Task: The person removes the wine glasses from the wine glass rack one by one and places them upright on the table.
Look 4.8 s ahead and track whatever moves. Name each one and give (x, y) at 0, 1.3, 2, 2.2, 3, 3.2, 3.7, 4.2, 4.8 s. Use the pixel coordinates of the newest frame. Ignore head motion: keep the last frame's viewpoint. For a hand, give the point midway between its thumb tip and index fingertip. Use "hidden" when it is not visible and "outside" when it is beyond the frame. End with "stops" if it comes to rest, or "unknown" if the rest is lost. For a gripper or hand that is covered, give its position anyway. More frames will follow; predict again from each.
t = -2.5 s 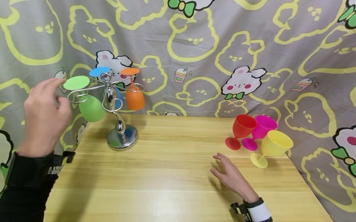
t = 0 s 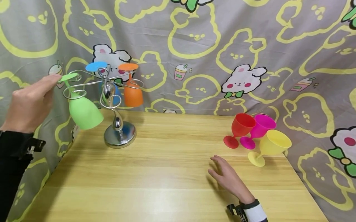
green plastic wine glass: (83, 107) (133, 150) (157, 139) (162, 139) (178, 150) (178, 151) (185, 151) (199, 148) (230, 145)
left hand: (59, 79) (117, 132) (148, 147) (156, 151) (172, 164) (173, 166) (173, 169) (164, 161) (166, 161)
right hand: (214, 165) (210, 160) (192, 155) (186, 154) (178, 158) (178, 159) (184, 158) (200, 156) (227, 155)

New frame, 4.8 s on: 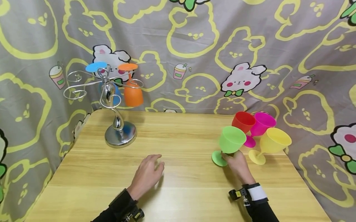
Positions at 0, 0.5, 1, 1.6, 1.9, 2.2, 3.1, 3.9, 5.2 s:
green plastic wine glass: (230, 144) (242, 143) (248, 141) stops
left hand: (166, 160) (166, 160) (166, 160) (167, 159) (167, 158) (168, 157) (170, 148) (165, 99) (137, 73)
right hand: (227, 153) (238, 153) (245, 149) (248, 150) (249, 154) (242, 157) (197, 151) (195, 155) (197, 157)

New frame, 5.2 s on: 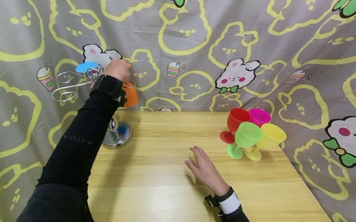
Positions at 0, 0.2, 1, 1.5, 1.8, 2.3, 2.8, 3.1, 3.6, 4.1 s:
orange plastic wine glass: (128, 92) (132, 92) (128, 95) (125, 95) (126, 94) (130, 93) (142, 91) (158, 94) (180, 103) (175, 105)
left hand: (128, 72) (129, 68) (124, 69) (120, 68) (121, 67) (126, 66) (142, 68) (152, 74) (159, 84) (159, 114)

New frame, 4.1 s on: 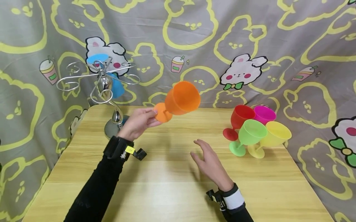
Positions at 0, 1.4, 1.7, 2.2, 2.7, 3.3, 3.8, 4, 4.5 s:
orange plastic wine glass: (179, 101) (181, 137) (184, 136) (203, 128) (213, 125) (218, 120) stops
left hand: (162, 111) (177, 153) (176, 154) (165, 149) (161, 147) (156, 145) (153, 130) (148, 115) (119, 64)
right hand: (196, 147) (181, 146) (184, 145) (203, 138) (211, 133) (216, 128) (218, 129) (220, 131) (223, 143)

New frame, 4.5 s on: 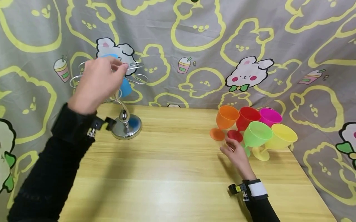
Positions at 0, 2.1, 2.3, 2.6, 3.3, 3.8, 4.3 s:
blue plastic wine glass: (125, 86) (145, 86) (151, 94) (148, 106) (125, 115) stops
chrome wine glass rack: (118, 100) (122, 98) (123, 98) (125, 99) (116, 92) (122, 98) (122, 98)
left hand: (130, 64) (113, 67) (114, 68) (118, 65) (114, 64) (126, 76) (134, 98)
right hand: (228, 144) (224, 151) unknown

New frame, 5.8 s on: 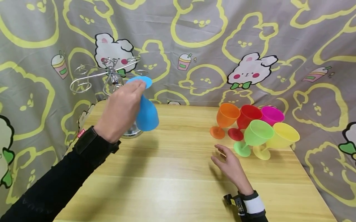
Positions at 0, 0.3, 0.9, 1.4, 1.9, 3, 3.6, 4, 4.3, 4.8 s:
blue plastic wine glass: (145, 109) (154, 132) (175, 159) (171, 149) (172, 150) (195, 148) (214, 145) (222, 140) (230, 136) hidden
left hand: (145, 88) (151, 108) (154, 141) (164, 157) (171, 160) (168, 156) (163, 153) stops
right hand: (218, 152) (216, 152) (210, 149) (187, 152) (178, 156) (194, 155) (213, 151) (221, 145) (227, 143) unknown

